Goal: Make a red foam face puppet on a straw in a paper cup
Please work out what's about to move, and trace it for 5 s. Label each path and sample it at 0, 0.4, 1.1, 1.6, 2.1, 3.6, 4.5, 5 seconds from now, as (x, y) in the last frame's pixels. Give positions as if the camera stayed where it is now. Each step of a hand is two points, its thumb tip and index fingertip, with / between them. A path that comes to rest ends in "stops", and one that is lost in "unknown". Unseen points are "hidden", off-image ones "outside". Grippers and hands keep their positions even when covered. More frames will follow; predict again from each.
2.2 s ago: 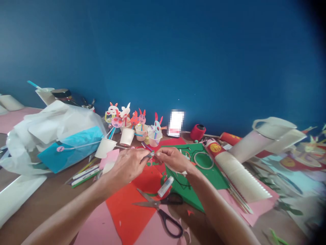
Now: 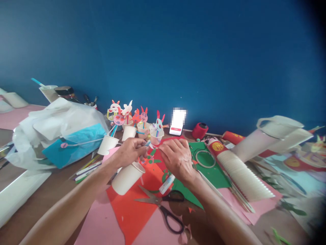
white paper cup with blue straw: (127, 178) (132, 180) (133, 183) (132, 183) (144, 185) (138, 180) stops
white strip of tape: (153, 146) (156, 144) (159, 143) (163, 143) (160, 141) (151, 145) (147, 137) (142, 130)
thin translucent tape layer: hidden hidden hidden hidden hidden hidden (174, 149) (196, 146)
left hand: (151, 148)/(147, 154) (152, 146)/(151, 152) (154, 147)/(154, 151) (154, 157)/(156, 161) (154, 159)/(157, 155) (155, 145)/(155, 146) (145, 135)/(144, 137) (128, 126)/(127, 124)
right hand: (163, 150)/(160, 150) (166, 146)/(164, 147) (171, 143)/(168, 144) (177, 140)/(174, 140) (168, 147)/(166, 148) (162, 149)/(159, 148) (180, 141)/(178, 143) (195, 142)/(195, 143)

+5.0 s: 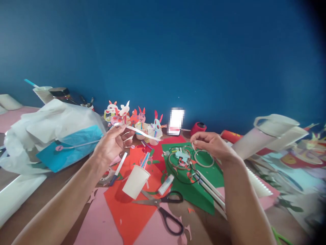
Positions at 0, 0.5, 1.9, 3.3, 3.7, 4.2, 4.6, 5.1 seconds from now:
white strip of tape: (139, 131) (141, 138) (144, 144) (152, 153) stops
thin translucent tape layer: (194, 146) (202, 148) (196, 155) hidden hidden hidden hidden hidden
left hand: (125, 127)/(124, 125) (131, 132)/(132, 131) (137, 137)/(138, 137) (147, 143)/(146, 145) stops
right hand: (193, 142)/(193, 144) (200, 140)/(201, 139) (198, 150)/(196, 151) (191, 150)/(192, 156) (184, 146)/(184, 150) (183, 145)/(188, 154) (186, 147)/(185, 148) (186, 147)/(186, 147)

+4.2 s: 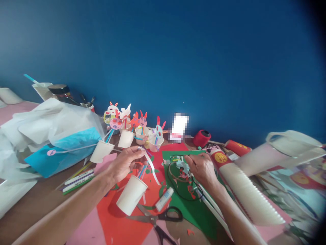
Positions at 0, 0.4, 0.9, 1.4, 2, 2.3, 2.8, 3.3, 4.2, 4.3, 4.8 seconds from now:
white strip of tape: (151, 164) (151, 165) (151, 165) (151, 165) (152, 166) (151, 165) (151, 166) (154, 174) (147, 170) stops
left hand: (146, 153)/(145, 155) (146, 153)/(144, 155) (147, 153)/(145, 155) (148, 155)/(147, 158) (148, 155)/(146, 158) (149, 156)/(147, 158) (149, 156)/(147, 158) (155, 163)/(152, 163) (146, 154)/(145, 156) stops
right hand: (186, 157)/(191, 166) (189, 159)/(187, 160) (189, 159)/(189, 159) (189, 158)/(192, 164) (191, 159)/(188, 160) (195, 165)/(187, 159) (190, 162)/(187, 159) (168, 161)/(167, 171) (178, 152)/(177, 154) (182, 149)/(185, 153) (190, 148)/(189, 150)

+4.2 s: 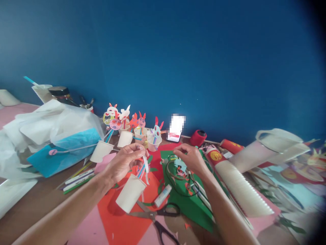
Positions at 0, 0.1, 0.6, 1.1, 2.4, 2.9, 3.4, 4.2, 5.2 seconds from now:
white strip of tape: (146, 166) (146, 165) (146, 168) (146, 169) (147, 171) (148, 167) (153, 177) (160, 172) (153, 157)
left hand: (145, 152)/(144, 154) (146, 151)/(144, 154) (145, 151)/(144, 154) (145, 151)/(144, 154) (148, 152)/(145, 154) (147, 151)/(146, 153) (151, 157)/(149, 159) (150, 154)/(151, 155) (146, 153)/(149, 156)
right hand: (175, 150)/(174, 152) (179, 148)/(182, 152) (187, 147)/(186, 149) (182, 151)/(183, 153) (179, 151)/(182, 153) (190, 141)/(194, 149) (150, 158)/(151, 152) (154, 162)/(154, 160) (153, 159)/(154, 161)

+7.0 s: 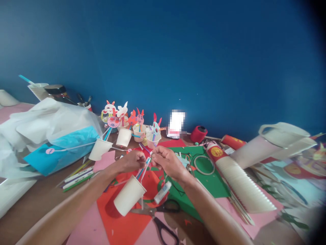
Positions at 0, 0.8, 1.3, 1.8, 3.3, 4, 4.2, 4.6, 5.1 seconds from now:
white paper cup with blue straw: (129, 195) (131, 190) (128, 191) (131, 190) (117, 206) (135, 171) (140, 174) (139, 182) (133, 185)
white strip of tape: (150, 156) (150, 156) (150, 158) (150, 157) (144, 181) (148, 166) (150, 162) (152, 157) (153, 157)
left hand: (146, 165)/(144, 165) (150, 162)/(153, 159) (150, 163)/(155, 161) (151, 155)/(155, 161) (145, 176)/(146, 187) (145, 166)/(150, 158) (151, 164)/(153, 162) (152, 161)/(155, 162) (152, 161)/(154, 155)
right hand: (152, 154)/(153, 158) (152, 154)/(156, 156) (152, 156)/(157, 155) (151, 156)/(155, 155) (148, 184)/(140, 179) (152, 165)/(152, 165) (153, 162)/(152, 161) (153, 159)/(153, 156) (153, 160)/(155, 158)

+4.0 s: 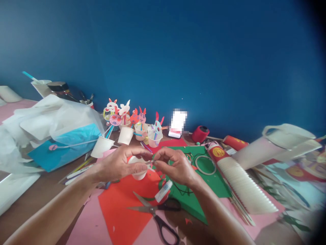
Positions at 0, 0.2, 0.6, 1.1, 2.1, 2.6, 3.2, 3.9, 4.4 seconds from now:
white paper cup with blue straw: (138, 169) (142, 172) (142, 180) (135, 182) (135, 182) (134, 184) (131, 196) (135, 198) (135, 186)
white strip of tape: (151, 165) (153, 160) (154, 156) (155, 156) (153, 154) (153, 157) (154, 171) (157, 167) (155, 153)
left hand: (147, 164)/(153, 157) (153, 162)/(156, 161) (154, 159)/(157, 161) (154, 160)/(156, 153) (153, 156)/(155, 154) (152, 161)/(153, 162) (153, 175)/(153, 179) (154, 170)/(156, 170) (156, 157)/(156, 153)
right hand: (154, 163)/(154, 164) (155, 160)/(155, 160) (156, 158)/(156, 155) (156, 158)/(157, 156) (156, 156)/(157, 155) (156, 159)/(158, 159) (157, 171)/(150, 167) (158, 170)/(154, 168) (158, 154)/(156, 157)

